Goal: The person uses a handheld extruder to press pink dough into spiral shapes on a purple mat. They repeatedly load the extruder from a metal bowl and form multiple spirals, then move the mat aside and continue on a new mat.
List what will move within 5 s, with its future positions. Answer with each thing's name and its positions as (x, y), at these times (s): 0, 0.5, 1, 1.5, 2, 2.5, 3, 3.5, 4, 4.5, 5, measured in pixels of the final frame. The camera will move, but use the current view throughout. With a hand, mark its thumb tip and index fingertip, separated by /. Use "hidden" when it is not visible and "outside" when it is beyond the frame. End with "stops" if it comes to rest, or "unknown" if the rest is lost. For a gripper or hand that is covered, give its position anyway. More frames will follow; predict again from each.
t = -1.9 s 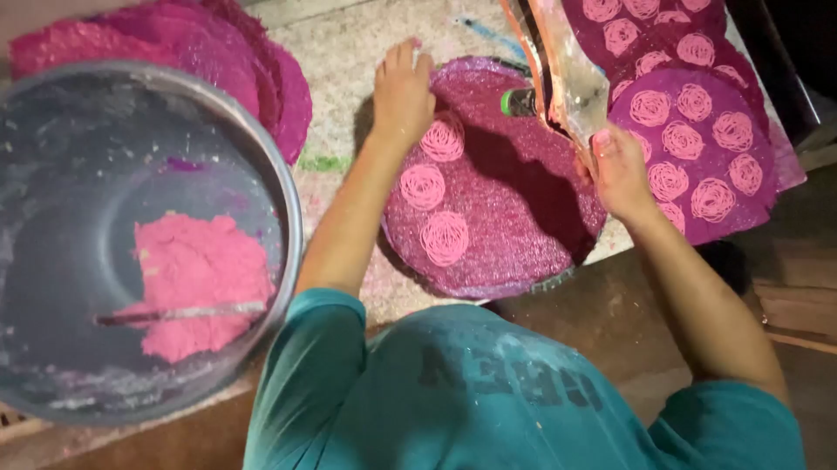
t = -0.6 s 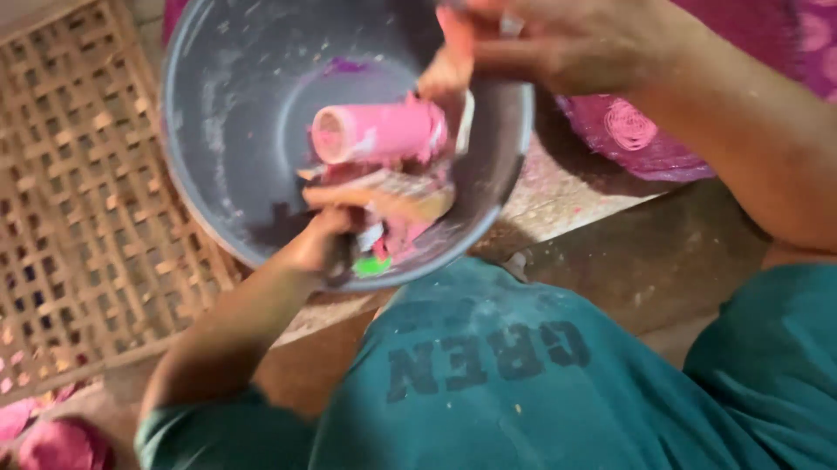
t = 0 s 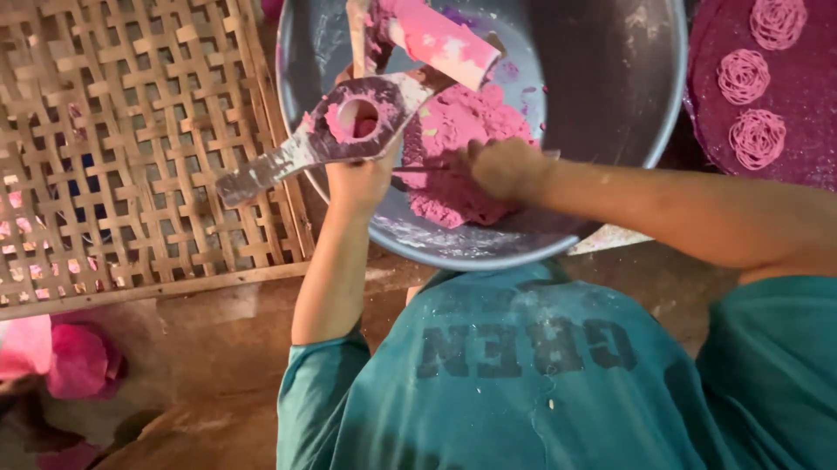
wooden dough extruder press: (366, 104) (363, 105) (402, 118) (443, 132) (431, 120) (421, 125) (415, 113) (345, 55) (552, 129) outside outside
dough-covered metal knife: (471, 163) (495, 194) (552, 169) (605, 101) (569, 117) (540, 119) (544, 119) (424, 130) (455, 147) (482, 162) (482, 162)
lump of pink dough: (464, 154) (464, 154) (476, 173) (461, 164) stops
left hand: (399, 121)/(382, 96) (398, 103)/(365, 58) (426, 135)/(390, 66) (454, 176)/(447, 117) (415, 119)/(421, 95) (452, 150)/(445, 103) (440, 136)/(418, 77) (342, 51)/outside (499, 198)/(520, 173) (812, 273)/(828, 225) (832, 199)/outside
right hand: (471, 170)/(460, 153) (487, 207)/(450, 184) (581, 180)/(554, 168) (543, 143)/(517, 126) (507, 161)/(496, 137) (480, 161)/(476, 143) (500, 149)/(485, 122) (451, 162)/(437, 130) (667, 106)/(610, 8) outside outside

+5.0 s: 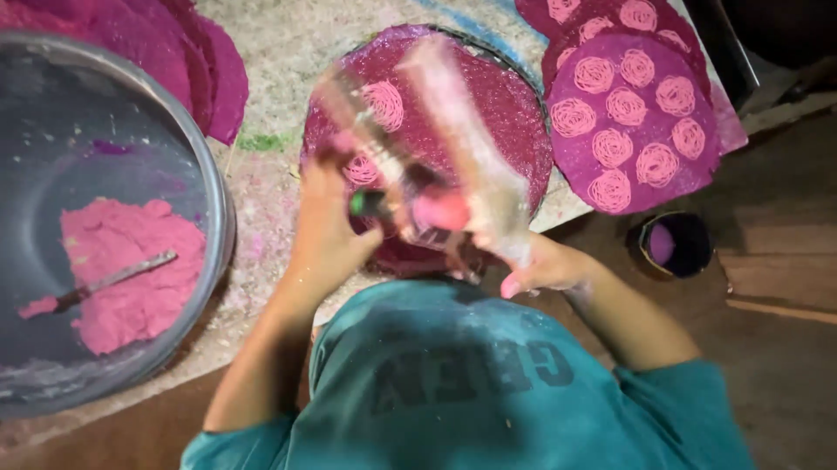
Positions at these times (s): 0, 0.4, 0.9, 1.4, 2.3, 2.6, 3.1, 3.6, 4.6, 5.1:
wooden dough extruder press: (445, 189) (564, 121) (414, 162) (403, 152) (380, 135) (401, 112) (403, 117) (434, 99) (472, 124) (476, 101)
round purple mesh mat on tray: (426, 146) (426, 139) (356, 120) (356, 120) (356, 120) (356, 120) (356, 120) (356, 120) (411, 129) (418, 128)
left hand: (367, 231)/(343, 198) (327, 188)/(314, 151) (279, 85)/(340, 49) (281, 77)/(307, 72) (240, 48)/(274, 56) (270, 41)/(312, 48) (361, 147)/(373, 127) (386, 162)/(389, 152) (288, 73)/(291, 74) (293, 60)/(304, 57)
right hand: (503, 292)/(455, 250) (574, 226)/(527, 148) (483, 181)/(445, 201) (459, 165)/(451, 208) (437, 156)/(449, 207) (449, 138)/(461, 179) (444, 139)/(450, 164) (477, 132)/(453, 158) (522, 163)/(479, 176) (523, 133)/(479, 154)

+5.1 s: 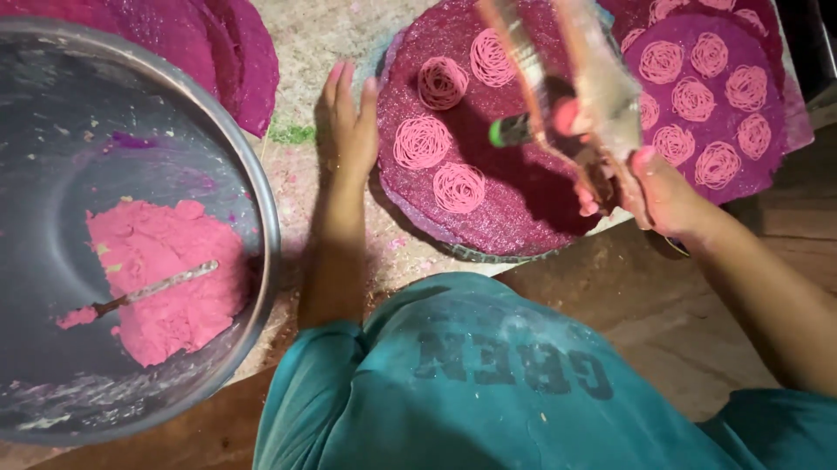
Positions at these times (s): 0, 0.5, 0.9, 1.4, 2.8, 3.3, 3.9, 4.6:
wooden dough extruder press: (582, 111) (490, 107) (493, 80) (498, 73) (559, 75) (557, 50) (555, 41) (573, 50)
left hand: (371, 74)/(374, 64) (367, 11)/(400, 31) outside/(403, 14) outside outside outside outside (502, 22)/(520, 49)
right hand: (647, 150)/(578, 167) (544, 119)/(543, 172) (544, 102)/(552, 150) (553, 91)/(553, 141) (611, 87)/(594, 137) (605, 65)/(605, 108) (608, 55)/(603, 95) (621, 66)/(629, 103)

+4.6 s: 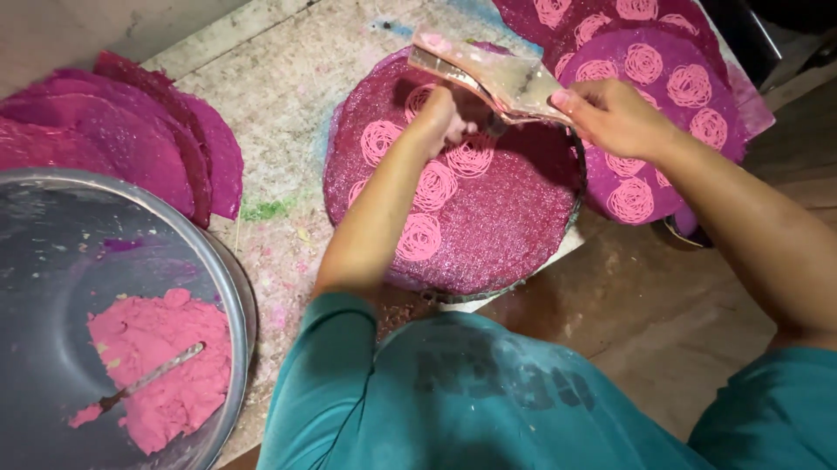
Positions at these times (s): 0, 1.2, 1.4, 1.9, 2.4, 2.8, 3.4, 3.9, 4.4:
wooden dough extruder press: (510, 89) (443, 305) outside outside outside outside outside outside outside
dough-covered metal knife: (148, 379) (148, 379) (148, 379) (148, 379) (148, 379) (135, 378) (158, 387) outside (49, 396)
left hand: (444, 69)/(469, 87) (457, 342)/(476, 288) outside/(386, 450) outside outside outside outside outside outside
right hand: (558, 99)/(576, 129) (549, 369)/(561, 270) outside/(418, 442) outside (19, 455)/outside (67, 439)/(66, 427) outside/(69, 449) outside outside

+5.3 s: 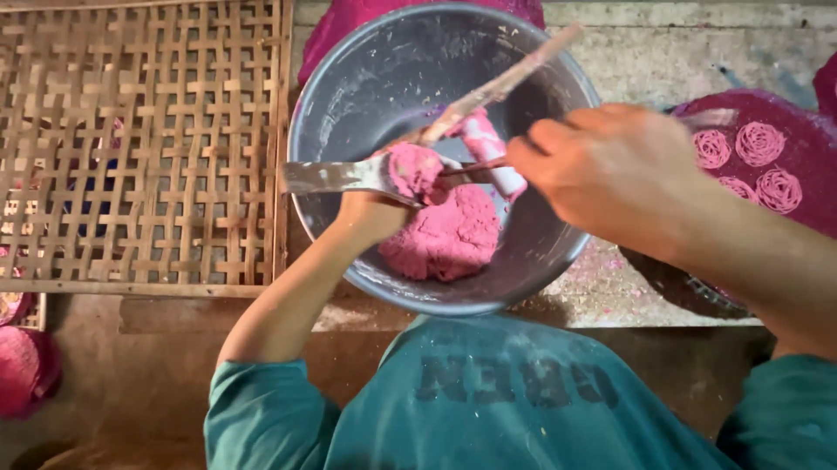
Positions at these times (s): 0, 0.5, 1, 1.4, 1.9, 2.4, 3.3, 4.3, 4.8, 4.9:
wooden dough extruder press: (418, 163) (430, 174) (424, 167) (390, 137) (390, 121) (345, 81) outside outside outside outside
dough-covered metal knife: (549, 154) (558, 162) (578, 146) (541, 153) (478, 160) (445, 207) (436, 204) stops
round purple mesh mat on tray: (758, 176) (758, 176) (758, 176) (758, 176) (758, 176) (758, 176) (758, 176) (747, 192) (835, 185) (835, 185)
left hand: (429, 188)/(428, 167) (440, 210)/(444, 158) (431, 196)/(432, 148) (414, 158)/(416, 136) (399, 130)/(378, 75) (373, 111)/(346, 82) (831, 342)/outside (651, 155)/(670, 136) (782, 108)/outside (776, 98)/(825, 101)
right hand: (553, 170)/(541, 167) (536, 194)/(524, 177) (575, 174)/(549, 163) (522, 171)/(512, 155) (485, 187)/(471, 159) (466, 219)/(448, 195) outside outside outside/(818, 287) outside/(823, 283)

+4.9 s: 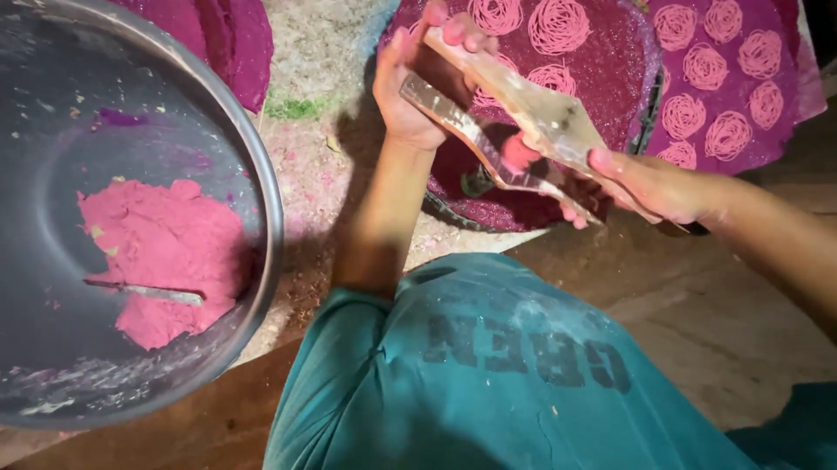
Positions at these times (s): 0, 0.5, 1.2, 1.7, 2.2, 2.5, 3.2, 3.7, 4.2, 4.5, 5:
wooden dough extruder press: (536, 137) (519, 120) (531, 129) (523, 115) (584, 108) (583, 107) (585, 104) (598, 99) (588, 88) (625, 74) (629, 70)
left hand: (390, 31)/(438, 17) (377, 10)/(414, 21) (392, 12)/(428, 24) (439, 85)/(457, 81) (447, 119)/(463, 90) outside/(502, 11) (475, 0)/(499, 18) outside/(513, 10) (517, 74)/(530, 76) (500, 107)/(512, 73) outside
right hand: (593, 151)/(554, 199) (570, 141)/(558, 189) (587, 150)/(573, 202) (574, 141)/(566, 169) (634, 141)/(588, 172) (630, 125)/(599, 176) (644, 117)/(628, 171) (654, 112)/(645, 166) (637, 110)/(635, 147) (671, 101)/(647, 141) (689, 89)/(670, 129)

